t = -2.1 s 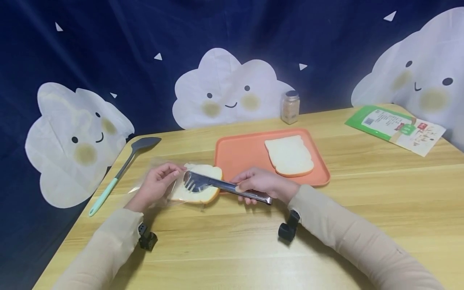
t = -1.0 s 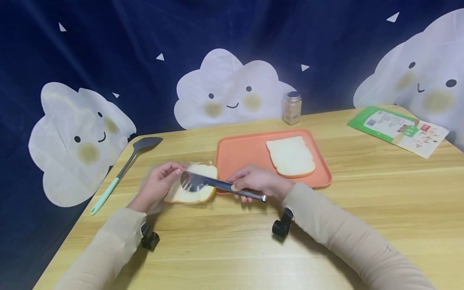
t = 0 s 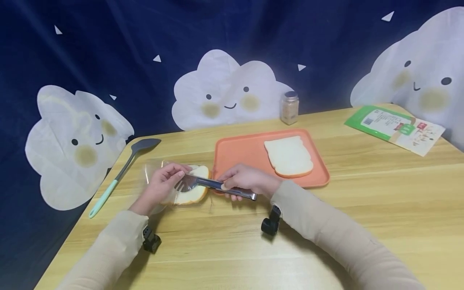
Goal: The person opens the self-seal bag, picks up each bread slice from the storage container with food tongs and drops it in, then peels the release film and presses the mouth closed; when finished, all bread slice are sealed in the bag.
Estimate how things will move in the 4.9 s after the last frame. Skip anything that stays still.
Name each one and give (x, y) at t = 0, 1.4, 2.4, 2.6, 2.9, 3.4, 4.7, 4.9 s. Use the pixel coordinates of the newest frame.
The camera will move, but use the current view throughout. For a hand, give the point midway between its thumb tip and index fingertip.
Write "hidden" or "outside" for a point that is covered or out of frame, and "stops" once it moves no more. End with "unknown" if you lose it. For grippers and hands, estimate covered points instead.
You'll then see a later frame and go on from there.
metal food tongs: (214, 185) (207, 187) (205, 191) (204, 189) stops
white bread slice: (186, 184) (179, 184) stops
right hand: (217, 186) (208, 188) (205, 191) (205, 191) stops

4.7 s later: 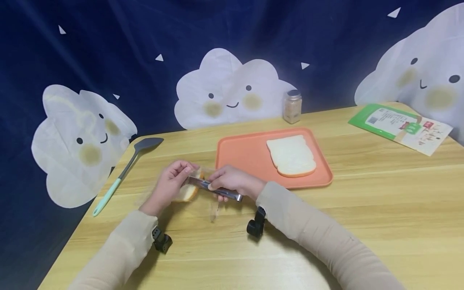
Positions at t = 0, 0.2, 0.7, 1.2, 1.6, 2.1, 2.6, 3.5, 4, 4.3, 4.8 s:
metal food tongs: (205, 185) (206, 185) (217, 183) (252, 169) (294, 155) (344, 155) (353, 161) (346, 165) (329, 148) (320, 147) (312, 148)
white bread slice: (291, 155) (291, 155) (291, 155) (291, 155) (291, 155) (291, 155) (291, 155) (289, 154) (276, 148) (271, 150) (267, 151)
left hand: (189, 170) (181, 165) (169, 164) (171, 164) (177, 165) (181, 170) stops
right hand: (205, 187) (207, 186) (221, 186) (260, 171) (301, 160) (353, 158) (360, 163) (348, 165) (334, 150) (327, 150) (320, 153)

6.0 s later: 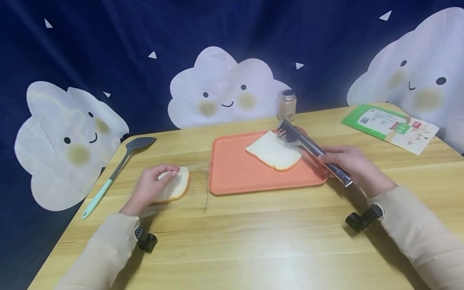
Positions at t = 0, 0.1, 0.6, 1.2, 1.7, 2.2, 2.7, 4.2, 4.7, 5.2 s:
metal food tongs: (313, 150) (316, 151) (321, 156) (325, 150) (328, 122) (318, 127) (313, 133) (306, 139) (309, 145) (299, 146)
white bread slice: (275, 151) (275, 151) (274, 152) (278, 146) (289, 129) (284, 135) (279, 138) (278, 138) (270, 149) (259, 152)
right hand: (319, 154) (321, 154) (322, 156) (328, 150) (339, 133) (330, 135) (324, 137) (320, 143) (318, 151) (309, 154)

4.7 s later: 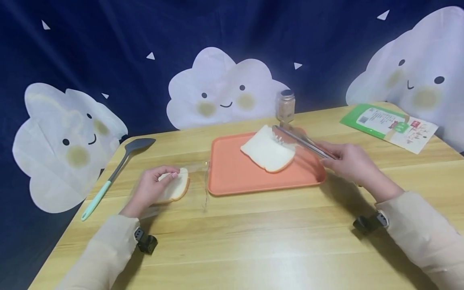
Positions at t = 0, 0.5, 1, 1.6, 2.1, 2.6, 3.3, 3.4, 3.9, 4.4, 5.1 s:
metal food tongs: (308, 145) (298, 146) (283, 154) (275, 161) (271, 164) (272, 164) (280, 177) (277, 180) (260, 187) (263, 183) (256, 197)
white bread slice: (269, 149) (258, 152) (251, 155) (248, 156) (248, 156) (250, 154) (244, 165) (241, 169) (225, 175) (230, 170) (221, 188)
right hand: (317, 150) (308, 154) (299, 162) (291, 171) (284, 171) (284, 170) (285, 182) (281, 186) (266, 192) (268, 190) (260, 201)

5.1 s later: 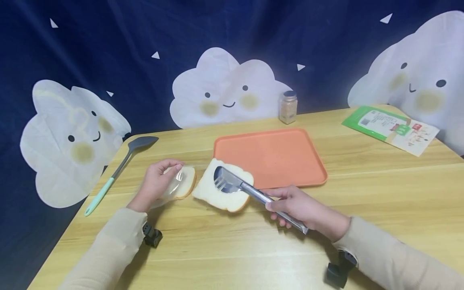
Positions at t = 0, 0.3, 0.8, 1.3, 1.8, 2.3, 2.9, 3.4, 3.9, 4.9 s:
metal food tongs: (257, 196) (255, 198) (257, 199) (254, 194) (246, 196) (239, 193) (231, 191) (229, 185) (230, 183) (245, 191)
white bread slice: (223, 186) (218, 191) (219, 195) (217, 188) (208, 192) (203, 189) (196, 189) (195, 182) (195, 180) (195, 190)
right hand: (262, 199) (257, 202) (260, 205) (257, 199) (250, 198) (243, 195) (235, 193) (230, 189) (231, 187) (253, 202)

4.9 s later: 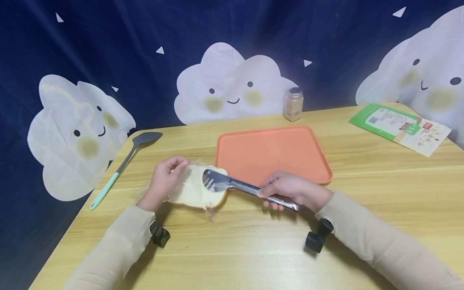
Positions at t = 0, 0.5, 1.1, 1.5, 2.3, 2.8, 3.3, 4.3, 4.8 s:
metal food tongs: (248, 189) (242, 187) (231, 186) (229, 184) (224, 183) (223, 188) (229, 192) (236, 196) (231, 191)
white bread slice: hidden hidden hidden hidden (186, 188) (187, 188) (189, 199) (183, 196) (181, 193)
white bread slice: (198, 187) (197, 178) (188, 180) (185, 175) (179, 170) (181, 171) (184, 184) (176, 182) (171, 177)
left hand: (186, 164) (192, 165) (194, 164) (197, 163) (198, 168) (196, 162) (190, 157) (191, 162) (193, 168)
right hand: (256, 200) (249, 198) (235, 196) (231, 193) (224, 192) (223, 196) (234, 204) (244, 210) (238, 203)

